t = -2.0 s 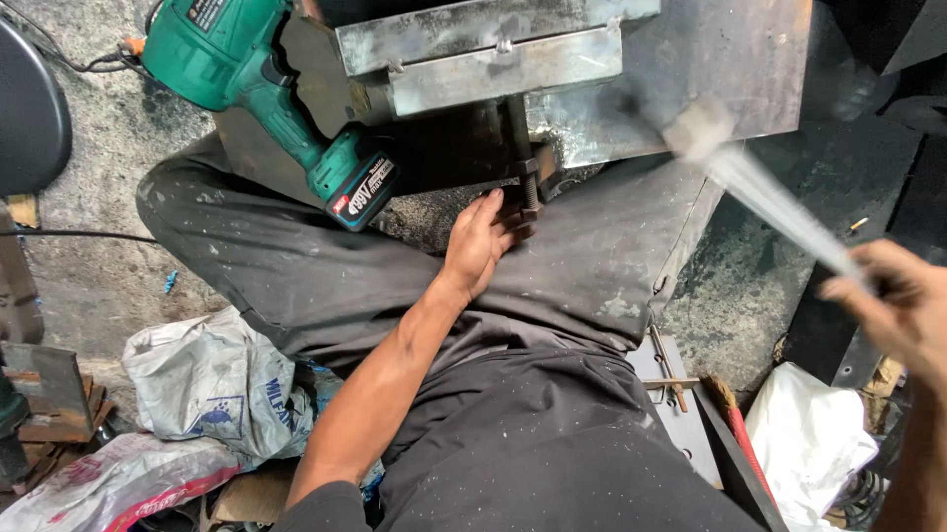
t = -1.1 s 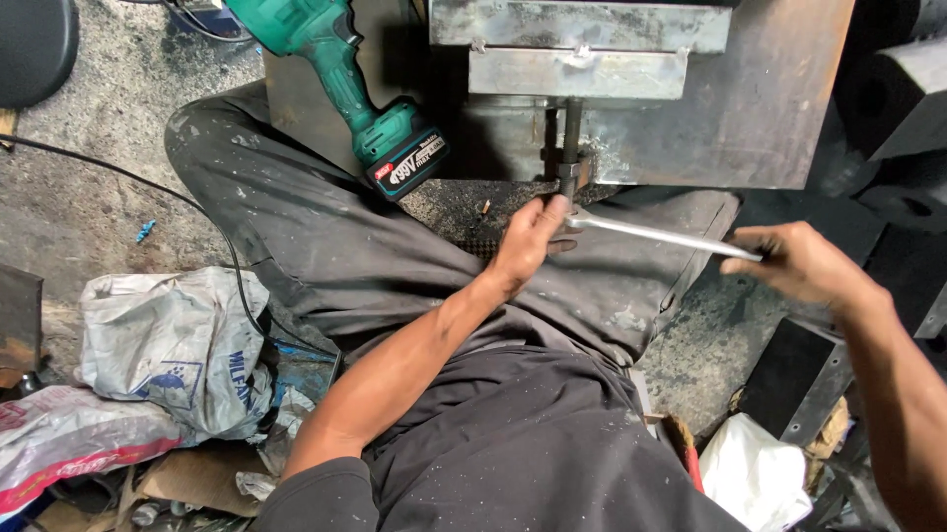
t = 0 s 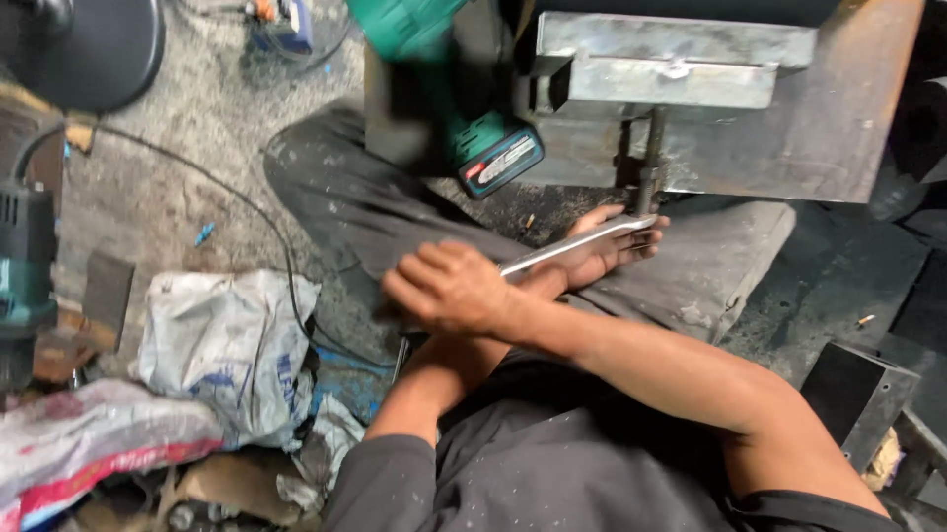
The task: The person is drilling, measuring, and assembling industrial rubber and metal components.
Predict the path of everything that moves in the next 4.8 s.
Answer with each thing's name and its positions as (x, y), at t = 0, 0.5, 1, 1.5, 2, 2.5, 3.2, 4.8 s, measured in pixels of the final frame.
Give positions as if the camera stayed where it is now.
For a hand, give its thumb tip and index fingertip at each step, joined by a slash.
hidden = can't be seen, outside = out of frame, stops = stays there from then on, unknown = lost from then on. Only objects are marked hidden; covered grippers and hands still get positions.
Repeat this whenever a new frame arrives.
large silver combination wrench: (536, 259) (894, 225) (784, 254) (787, 239) (629, 236) (616, 254) (796, 240) hidden
threaded steel clamp bolt: (650, 170) (645, 151) (641, 157) (642, 161) (656, 154) (628, 164) (639, 156) hidden
left hand: (614, 207)/(653, 218) (579, 183)/(631, 203) (592, 193)/(634, 210) (608, 197)/(642, 213) (600, 198)/(641, 207) (563, 188)/(616, 211) (583, 191)/(623, 206) unknown
right hand: (404, 304)/(399, 283) (814, 283)/(813, 248) outside outside (506, 329)/(555, 293) (561, 295)/(561, 227) outside/(911, 278) (857, 63)/(846, 46)

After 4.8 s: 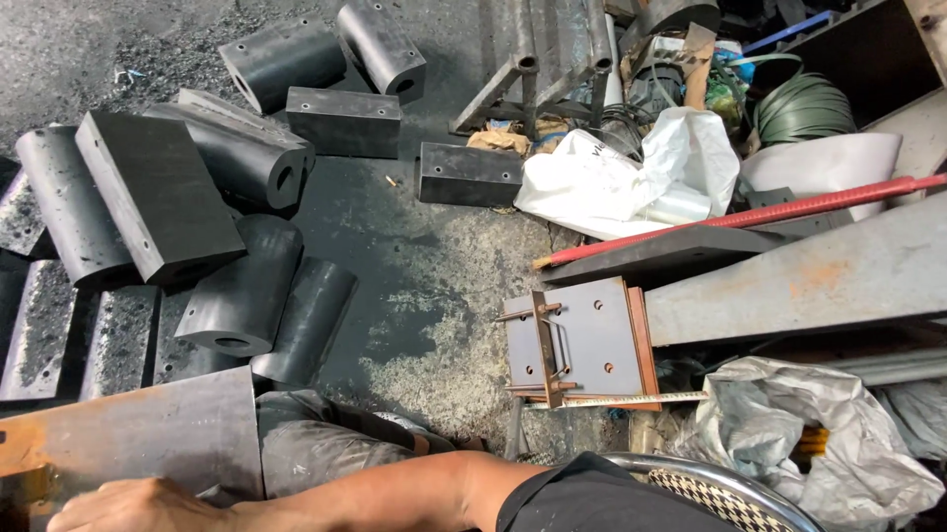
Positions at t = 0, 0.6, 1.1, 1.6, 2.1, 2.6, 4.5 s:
large silver combination wrench: hidden hidden hidden hidden (263, 473) (331, 453) hidden

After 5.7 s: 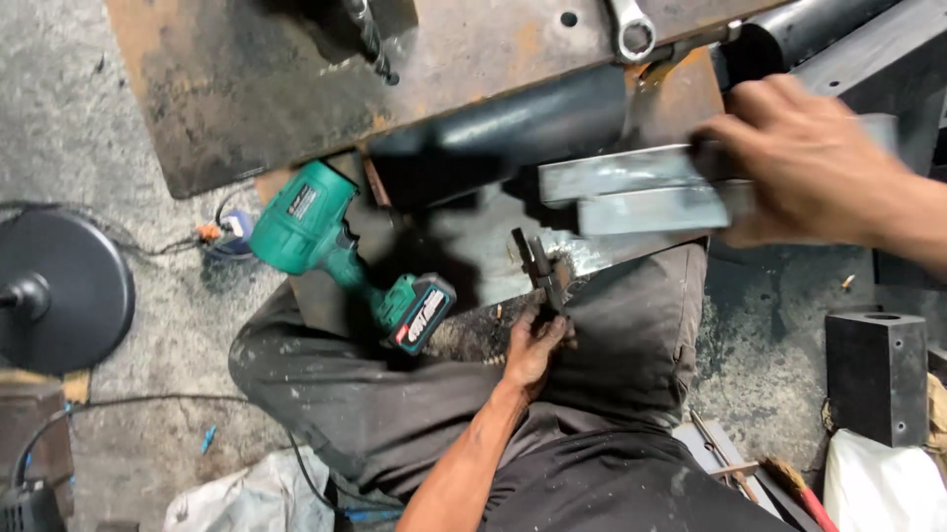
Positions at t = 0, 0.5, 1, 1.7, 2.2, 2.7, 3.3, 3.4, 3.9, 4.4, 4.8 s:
black D-shaped rubber bumper: (500, 136) (500, 136) (500, 136) (571, 131) (694, 190) (833, 207) (772, 226) (777, 229) (757, 243) (701, 230) (657, 197)
measuring tape strip: hidden hidden hidden hidden hidden hidden hidden hidden hidden outside (684, 523)
left hand: (560, 324)/(559, 307) (540, 290)/(557, 291) (529, 293)/(556, 295) (481, 255)/(463, 233) (600, 198)/(571, 149) (918, 281)/outside (662, 216)/(636, 188) (660, 227)/(635, 193) (626, 263)/(627, 216) (623, 252)/(601, 203) (629, 230)/(614, 187)

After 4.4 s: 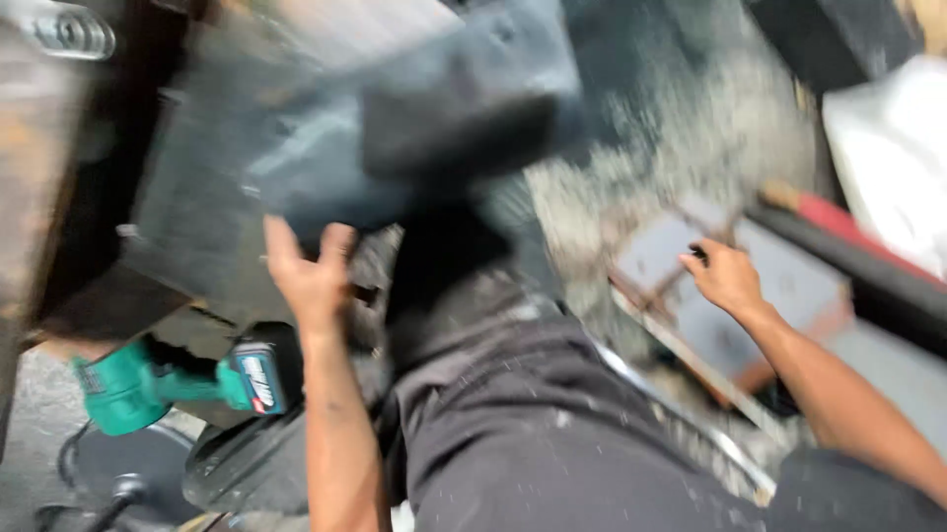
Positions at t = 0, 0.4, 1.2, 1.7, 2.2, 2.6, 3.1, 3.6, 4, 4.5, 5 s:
black D-shaped rubber bumper: (422, 118) (371, 115) (409, 137) (415, 122) (420, 114) (425, 110) (430, 108) (419, 114) (415, 111) (422, 128) (422, 128)
measuring tape strip: (673, 347) (674, 327) (558, 256) (366, 138) (358, 106) (367, 99) (369, 100) (379, 84) (392, 75) (472, 217) (688, 351)
left hand: (345, 225)/(289, 197) (321, 209)/(273, 183) (323, 228)/(266, 192) (234, 171)/(266, 168) (202, 169)/(237, 184) (205, 167)/(241, 186) (204, 165)/(239, 183) (211, 165)/(228, 177) (200, 167)/(222, 175) (322, 226)/(353, 230) (428, 198)/(423, 192)
right hand: (682, 257)/(696, 247) (710, 377)/(716, 357) unknown

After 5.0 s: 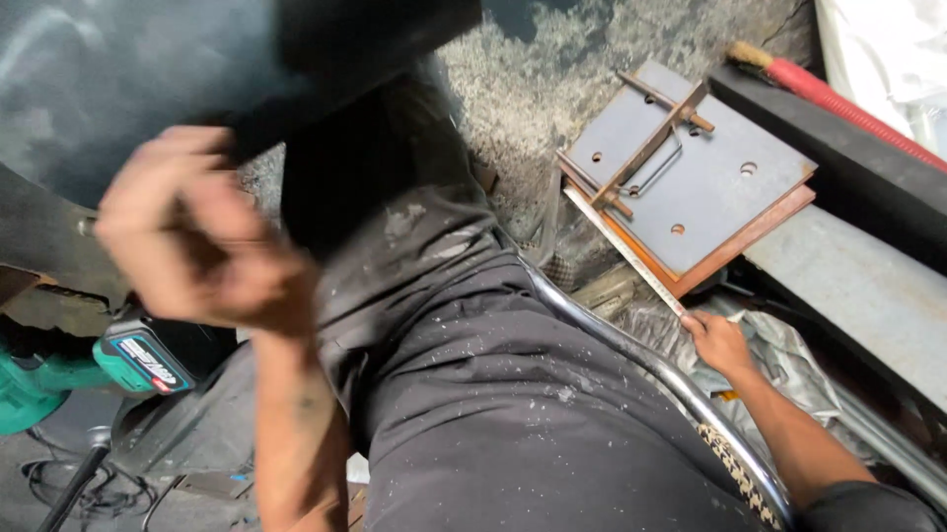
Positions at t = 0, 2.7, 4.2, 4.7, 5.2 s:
black D-shaped rubber bumper: (207, 74) (239, 9) (241, 15) (249, 24) (260, 42)
rusty two-pin jig with handle: (650, 145) outside outside hidden hidden
left hand: (207, 164)/(205, 153) (137, 128)/(92, 121) (140, 137)/(88, 123) (145, 141)/(91, 128) (144, 155)/(103, 135)

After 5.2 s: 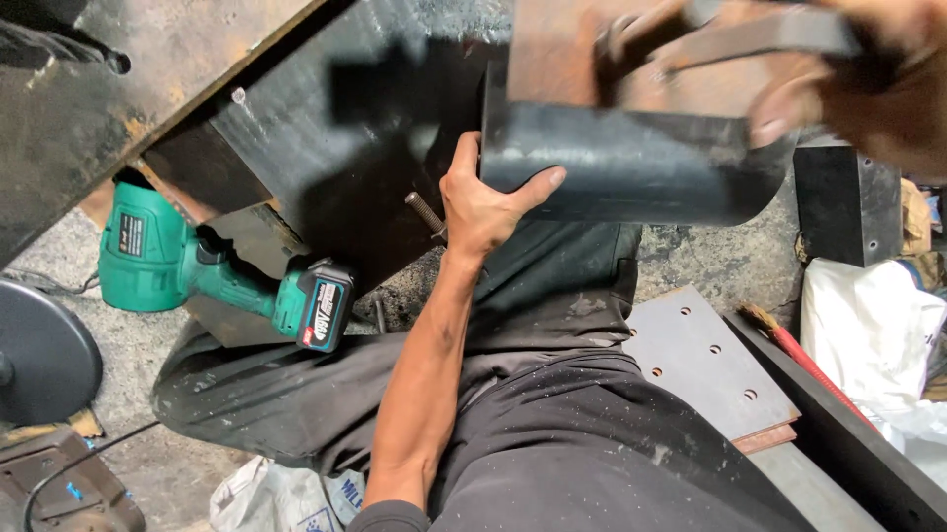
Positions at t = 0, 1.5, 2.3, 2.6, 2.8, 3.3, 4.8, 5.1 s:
black D-shaped rubber bumper: (636, 155) (673, 159) (699, 21) outside outside (682, 13) (640, 69) (642, 72)
rusty two-pin jig with handle: hidden (722, 134) outside outside (718, 66) (698, 84) (642, 124) (651, 128)
left hand: (558, 172)/(508, 144) outside outside outside outside outside/(487, 0) (473, 15)/(467, 76) (469, 44)/(463, 98)

